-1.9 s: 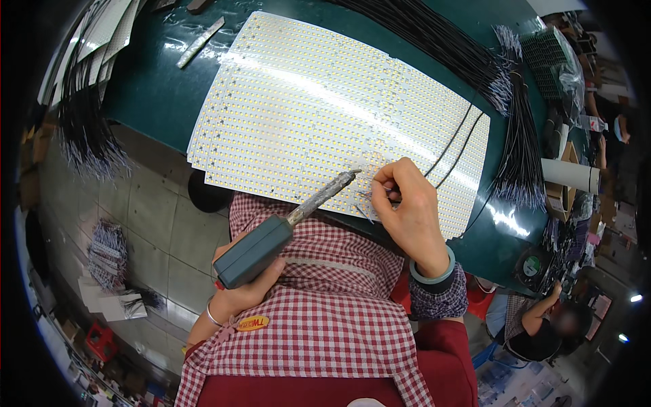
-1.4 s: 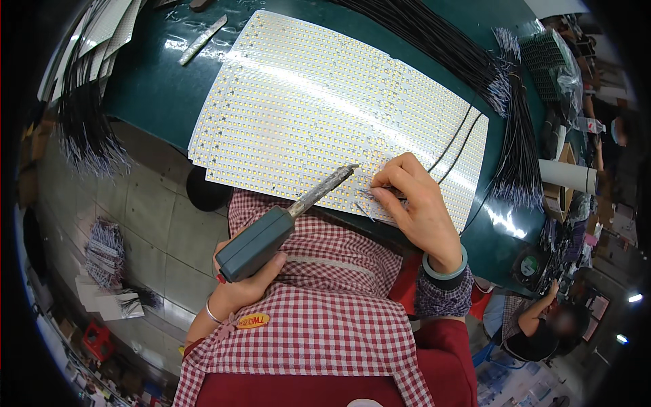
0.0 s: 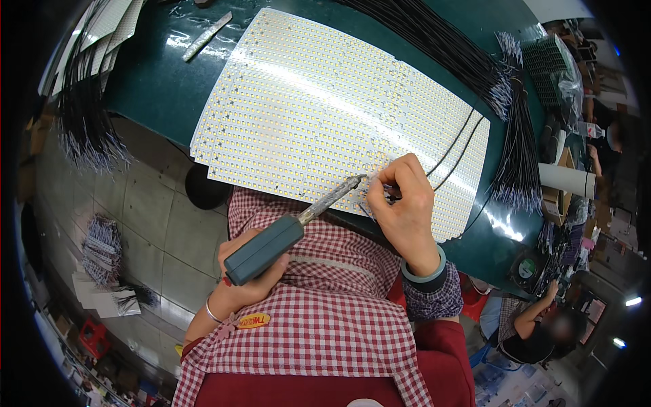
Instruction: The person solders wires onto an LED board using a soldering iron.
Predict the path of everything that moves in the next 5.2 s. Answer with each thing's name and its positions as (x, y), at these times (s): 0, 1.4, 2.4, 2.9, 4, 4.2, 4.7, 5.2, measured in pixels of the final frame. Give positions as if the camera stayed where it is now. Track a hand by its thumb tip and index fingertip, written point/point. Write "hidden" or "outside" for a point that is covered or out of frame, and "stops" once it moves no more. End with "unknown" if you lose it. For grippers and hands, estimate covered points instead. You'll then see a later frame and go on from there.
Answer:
soldering gun: (286, 231) (275, 223) (275, 221) (284, 227) (242, 207) (230, 188) (229, 174) (214, 170)
left hand: (286, 256)/(282, 241) (281, 254)/(275, 239) (277, 259)/(272, 235) (283, 255)/(279, 241) (258, 247)/(247, 214) (251, 239)/(244, 206) (244, 219)/(238, 189) (233, 211)/(221, 174)
right hand: (379, 182)/(386, 184) (382, 181)/(389, 181) (377, 187)/(383, 181) (375, 183)/(382, 182) (373, 184)/(381, 182) (374, 183)/(381, 179) (376, 193)/(382, 182) outside

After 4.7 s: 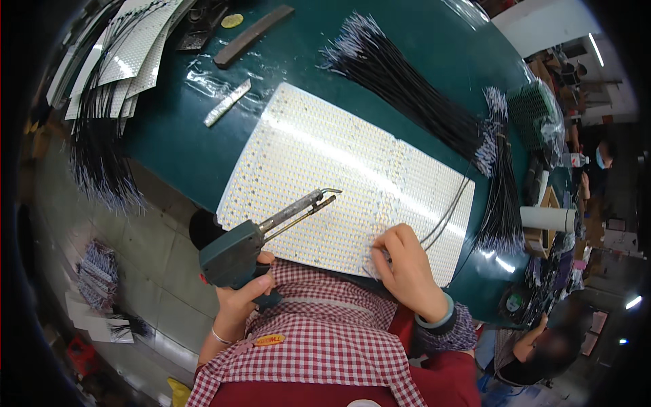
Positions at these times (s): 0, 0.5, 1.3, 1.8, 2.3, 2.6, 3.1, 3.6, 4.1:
soldering gun: (250, 238) (235, 232) (261, 248) (300, 270) (309, 271) (300, 272) (297, 268) (303, 272) (305, 276)
black wire: hidden (420, 104) (436, 192) (441, 206) stops
left hand: (265, 278)/(258, 250) (254, 270)/(241, 235) (276, 289)/(266, 258) (299, 304)/(296, 289) (305, 303)/(304, 287) (300, 305)/(297, 288) (299, 301)/(295, 289) (301, 301)/(300, 285) (303, 300)/(301, 284)
right hand: (376, 254)/(381, 246) (338, 62)/(342, 59) (382, 234)/(384, 231) (383, 237)/(388, 237) (384, 235)/(388, 236) unknown

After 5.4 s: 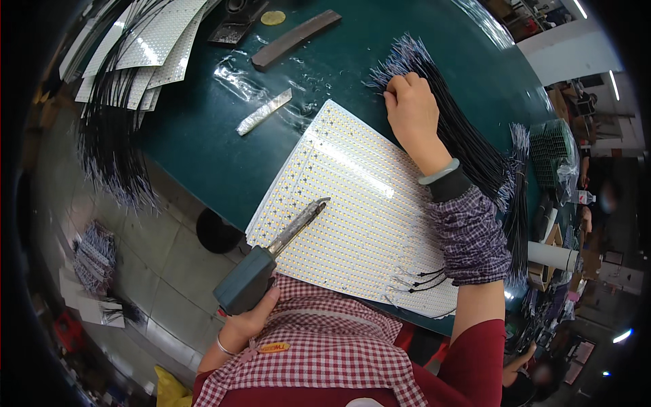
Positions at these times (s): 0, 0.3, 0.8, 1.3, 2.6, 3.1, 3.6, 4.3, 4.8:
soldering gun: (261, 260) (264, 260) (289, 275) (313, 283) (322, 285) (316, 278) (315, 277) (331, 284) (309, 282)
black wire: (453, 153) (465, 169) (480, 223) (467, 235) stops
left hand: (276, 293)/(268, 271) (279, 293)/(272, 268) (299, 308)/(297, 285) (311, 319)/(311, 299) (321, 313)/(321, 297) (311, 314)/(311, 295) (311, 314)/(311, 294) (323, 312)/(325, 298) (313, 313)/(312, 297)
right hand: (390, 93)/(392, 91) (405, 128)/(401, 109) (429, 246)/(425, 240) (409, 256)/(413, 254) stops

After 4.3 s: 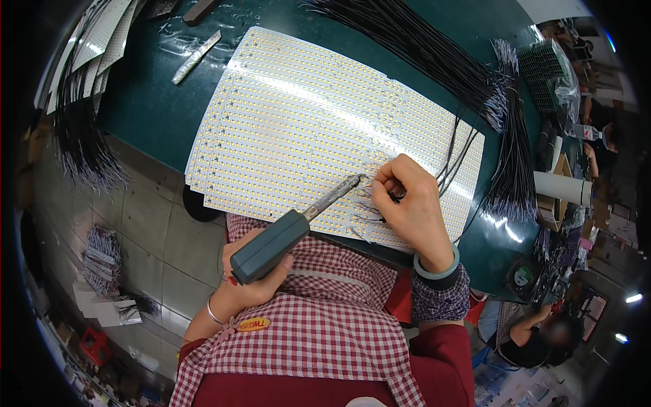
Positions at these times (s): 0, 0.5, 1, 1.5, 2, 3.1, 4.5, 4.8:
soldering gun: (293, 225) (268, 225) (242, 208) (221, 200) (229, 209) (298, 215) stops
black wire: hidden hidden hidden (410, 56) (443, 103) (440, 134) stops
left hand: (289, 259)/(287, 241) (278, 261)/(273, 242) (259, 246)/(253, 225) (242, 238)/(229, 208) (248, 246)/(236, 218) (297, 254)/(293, 236) (294, 254)/(289, 232) (293, 255)/(288, 232)
right hand: (379, 186)/(384, 184) (381, 185)/(386, 182) (396, 146)/(393, 135) (316, 10)/(316, 5) (358, 69)/(362, 65) (381, 173)/(386, 168) stops

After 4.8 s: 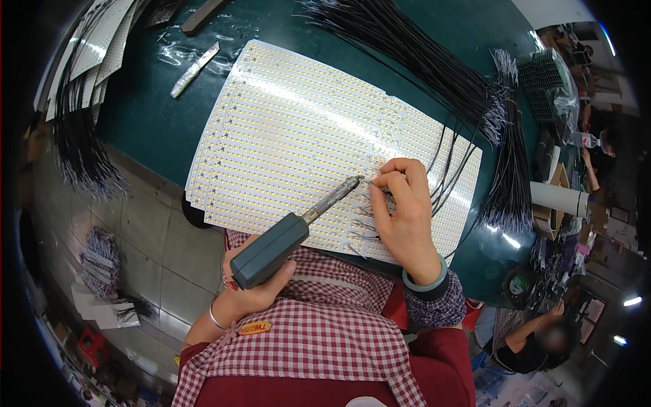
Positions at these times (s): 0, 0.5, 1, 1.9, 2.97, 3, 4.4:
soldering gun: (292, 227) (298, 231) (269, 224) (222, 214) (287, 220) (287, 220) (301, 219)
black wire: hidden hidden hidden (402, 65) (455, 136) stops
left hand: (291, 267)/(286, 245) (294, 266)/(291, 246) (278, 263)/(272, 245) (240, 248)/(231, 228) (289, 265)/(286, 242) (289, 265)/(286, 242) (297, 261)/(296, 247)
right hand: (378, 188)/(382, 186) (379, 188)/(382, 184) (379, 188)/(382, 181) (316, 22)/(316, 17) (381, 180)/(385, 176) (381, 179)/(385, 176) (385, 177)/(390, 175)

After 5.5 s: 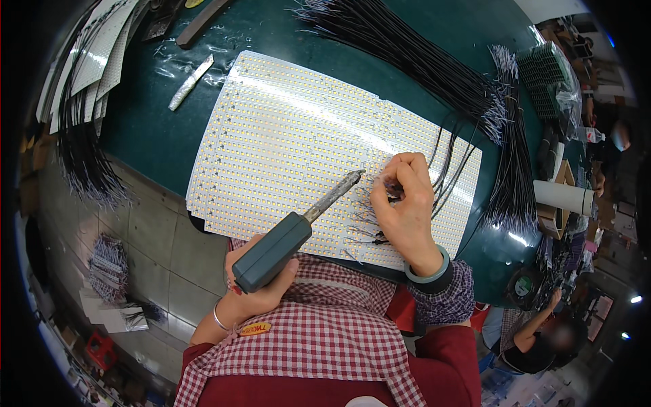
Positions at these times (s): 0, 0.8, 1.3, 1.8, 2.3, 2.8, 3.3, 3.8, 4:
soldering gun: (295, 226) (290, 221) (299, 224) (297, 228) (280, 223) (230, 214) (215, 211) (257, 212) (275, 218)
black wire: hidden hidden hidden hidden hidden (378, 56) (405, 76) (429, 118) (431, 124)
left hand: (292, 266)/(290, 251) (292, 262)/(287, 244) (295, 264)/(293, 247) (294, 266)/(293, 250) (285, 265)/(280, 246) (249, 255)/(237, 225) (236, 249)/(225, 220) (274, 260)/(262, 228) (288, 270)/(280, 234)
right hand: (381, 184)/(386, 182) (378, 177)/(385, 175) (377, 179)/(384, 177) (377, 179)/(383, 178) (377, 180)/(384, 178) (377, 143)/(375, 135) (319, 40)/(319, 35) (380, 167)/(381, 161) (386, 176)/(389, 174)

